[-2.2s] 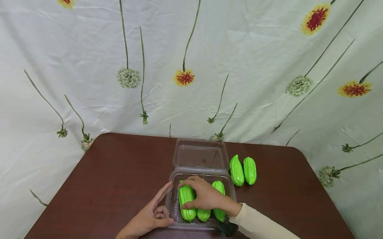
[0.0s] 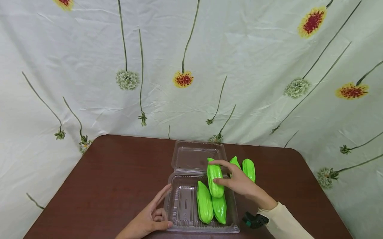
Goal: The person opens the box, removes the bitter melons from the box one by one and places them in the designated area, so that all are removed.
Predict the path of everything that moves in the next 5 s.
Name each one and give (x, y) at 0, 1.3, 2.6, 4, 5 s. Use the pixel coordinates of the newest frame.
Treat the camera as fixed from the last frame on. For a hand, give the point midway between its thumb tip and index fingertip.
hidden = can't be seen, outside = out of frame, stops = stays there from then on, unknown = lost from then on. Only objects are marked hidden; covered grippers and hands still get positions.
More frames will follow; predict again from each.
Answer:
green bitter melon: (215, 179) (251, 169) (264, 173) (260, 174) (260, 173)
right hand: (203, 171) (240, 159) (254, 165) (250, 165) (254, 159)

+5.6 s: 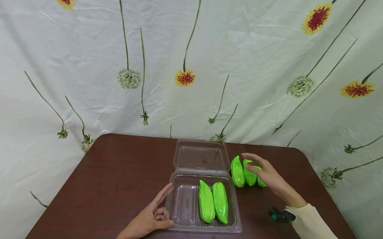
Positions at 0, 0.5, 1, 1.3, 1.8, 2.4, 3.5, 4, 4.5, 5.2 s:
green bitter melon: (206, 202) (206, 202) (206, 202) (206, 202) (205, 203) (203, 206) (204, 198) (208, 189) (224, 180) (248, 171)
right hand: (235, 159) (219, 168) (202, 182) (196, 187) (192, 193) (187, 200) (186, 192) (193, 184) (208, 173) (234, 164)

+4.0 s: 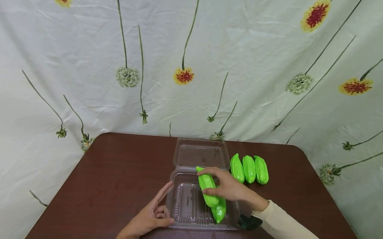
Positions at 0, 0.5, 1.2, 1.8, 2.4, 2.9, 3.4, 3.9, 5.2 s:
green bitter melon: (208, 187) (223, 178) (247, 169) (268, 166) (276, 167) (277, 169) (276, 170) stops
right hand: (192, 182) (207, 171) (233, 162) (254, 156) (264, 157) (265, 160) (265, 161) (263, 162) (262, 164)

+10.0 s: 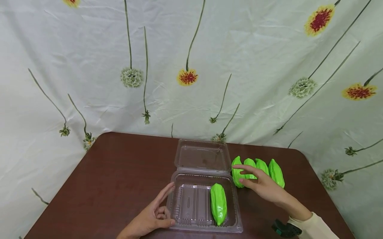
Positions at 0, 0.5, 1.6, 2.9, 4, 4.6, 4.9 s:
green bitter melon: (218, 203) (218, 203) (218, 204) (218, 204) (216, 199) (218, 196) (222, 192)
right hand: (227, 173) (221, 180) (208, 192) (203, 201) (201, 195) (203, 192) (207, 188)

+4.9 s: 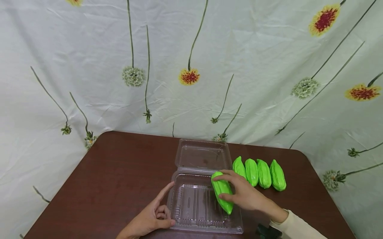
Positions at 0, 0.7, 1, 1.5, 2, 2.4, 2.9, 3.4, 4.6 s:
green bitter melon: (223, 193) (235, 181) (239, 178) (246, 176) (252, 173) (257, 172) (262, 171) (267, 171) (278, 172)
right hand: (208, 188) (221, 175) (226, 173) (233, 170) (238, 167) (244, 165) (248, 164) (255, 164) (264, 164)

